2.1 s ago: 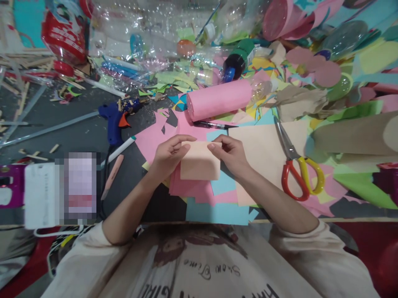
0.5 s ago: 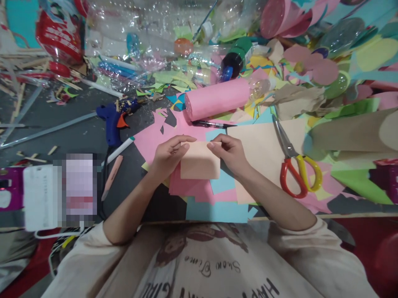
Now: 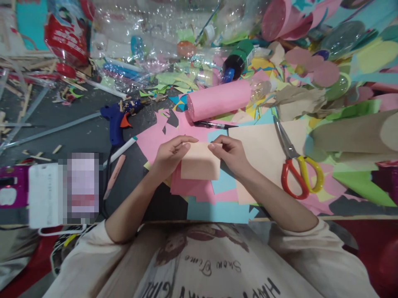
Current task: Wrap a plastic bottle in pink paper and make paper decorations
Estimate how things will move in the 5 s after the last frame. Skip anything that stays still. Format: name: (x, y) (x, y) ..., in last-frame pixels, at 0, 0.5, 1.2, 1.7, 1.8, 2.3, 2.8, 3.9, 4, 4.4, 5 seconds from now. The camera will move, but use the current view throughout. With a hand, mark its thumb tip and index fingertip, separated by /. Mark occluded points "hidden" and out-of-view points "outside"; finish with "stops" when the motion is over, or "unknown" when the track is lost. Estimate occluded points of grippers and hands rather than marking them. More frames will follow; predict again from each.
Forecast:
cream paper piece: (200, 161) (200, 161) (199, 161) (200, 173) (202, 162) (198, 145) (203, 137) (203, 138) (203, 138) (206, 131) (207, 133)
left hand: (189, 144)/(196, 143) (190, 145)/(196, 143) (190, 145)/(196, 143) (199, 154)/(203, 148) (201, 155)/(201, 140) (180, 138)/(164, 114) (181, 139)/(187, 137) (185, 143)/(182, 122) (187, 145)/(181, 118) (184, 141)/(187, 138) (184, 144)/(186, 128)
right hand: (207, 145)/(214, 154) (207, 146)/(213, 154) (206, 146)/(214, 154) (206, 156)/(211, 162) (211, 148)/(217, 156) (215, 142)/(224, 153) (221, 135)/(227, 146) (220, 137)/(225, 145) (221, 136)/(226, 144) (223, 132)/(228, 142) (223, 132)/(229, 141)

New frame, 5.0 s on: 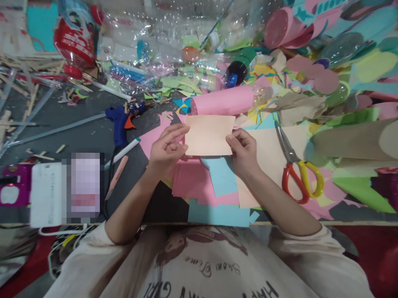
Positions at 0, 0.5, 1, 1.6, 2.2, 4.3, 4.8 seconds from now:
cream paper piece: (210, 136) (213, 135) (211, 134) (213, 148) (208, 167) (194, 142) (192, 141)
left hand: (186, 147)/(189, 131) (193, 153)/(193, 130) (193, 156)/(178, 115) (192, 154)/(193, 150) (199, 158)/(196, 161) (193, 147)/(192, 138) (193, 149)/(190, 139)
right hand: (226, 135)/(231, 144) (231, 132)/(237, 145) (226, 140)/(229, 148) (224, 143)/(228, 149) (253, 124)/(240, 142) (293, 179)/(299, 166) (287, 173)/(293, 161)

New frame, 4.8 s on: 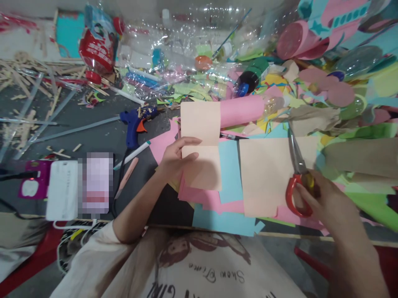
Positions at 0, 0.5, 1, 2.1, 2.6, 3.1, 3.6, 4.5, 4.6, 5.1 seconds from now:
cream paper piece: (201, 147) (205, 154) (207, 157) (210, 159) (209, 158) (209, 158) (210, 159) (215, 159) stops
scissors with red and yellow handles: (301, 172) (291, 196) (270, 179) (263, 178) (263, 178) (260, 177) (258, 178) stops
left hand: (202, 155)/(199, 144) (203, 160)/(203, 149) (205, 164)/(207, 152) (205, 168)/(209, 156) (203, 166)/(209, 154) (206, 167)/(210, 154) (209, 169)/(213, 155) (209, 168)/(215, 149) stops
right hand: (296, 183)/(302, 171) (282, 202)/(281, 192) (273, 183)/(263, 174) (259, 185)/(255, 176) (263, 184)/(256, 176) (256, 189)/(254, 178) (258, 183)/(252, 180) (254, 185)/(252, 180) (255, 186)/(250, 178) (251, 190)/(250, 180)

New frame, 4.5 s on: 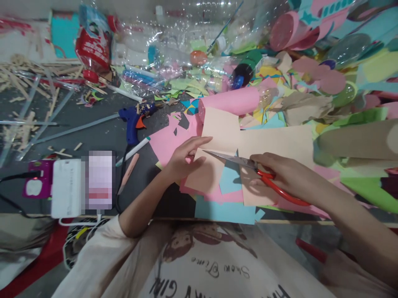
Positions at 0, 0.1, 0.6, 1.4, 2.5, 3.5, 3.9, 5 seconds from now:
cream paper piece: (213, 151) (215, 150) (216, 152) (216, 153) (214, 124) (199, 142) (201, 157) (195, 169)
cream paper offcut: hidden hidden hidden hidden (208, 197) (208, 197) (208, 197) (212, 152)
scissors with red and yellow handles: (254, 166) (254, 166) (254, 167) (251, 168) (254, 168) (261, 172) (275, 160) (276, 158)
left hand: (209, 159)/(213, 140) (208, 158)/(213, 141) (209, 160)/(215, 142) (210, 162)/(216, 143) (203, 150)/(206, 135) (179, 138)/(179, 134) (185, 146)/(192, 133) (184, 149)/(189, 151)
right hand: (252, 175)/(250, 170) (254, 175)/(249, 169) (250, 179)/(248, 170) (244, 182)/(243, 171) (257, 173)/(251, 170) (268, 177)/(257, 172) (277, 168)/(270, 157) (223, 144)/(216, 138)

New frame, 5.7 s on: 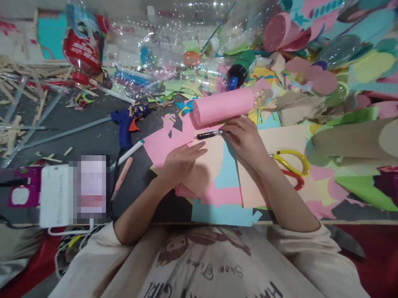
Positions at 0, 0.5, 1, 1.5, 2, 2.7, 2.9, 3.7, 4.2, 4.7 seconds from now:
cream paper piece: (199, 172) (200, 162) (203, 162) (202, 164) (203, 165) (205, 163) (204, 164) (203, 164) stops
left hand: (191, 157)/(208, 152) (189, 145)/(189, 137) (195, 149)/(197, 146) (194, 149)/(200, 145) (201, 150)/(202, 148) (199, 151)/(203, 148) (199, 151)/(202, 149) (200, 150)/(200, 148) (206, 159)/(204, 151) (202, 154)/(203, 153)
right hand: (226, 131)/(218, 132) (206, 156)/(208, 153) (208, 151)/(212, 150) (213, 148)/(207, 148) (215, 152)/(204, 154) (208, 151)/(206, 148) (208, 151)/(207, 150) (209, 152)/(209, 150) (209, 153)/(208, 153) (210, 154)/(210, 153)

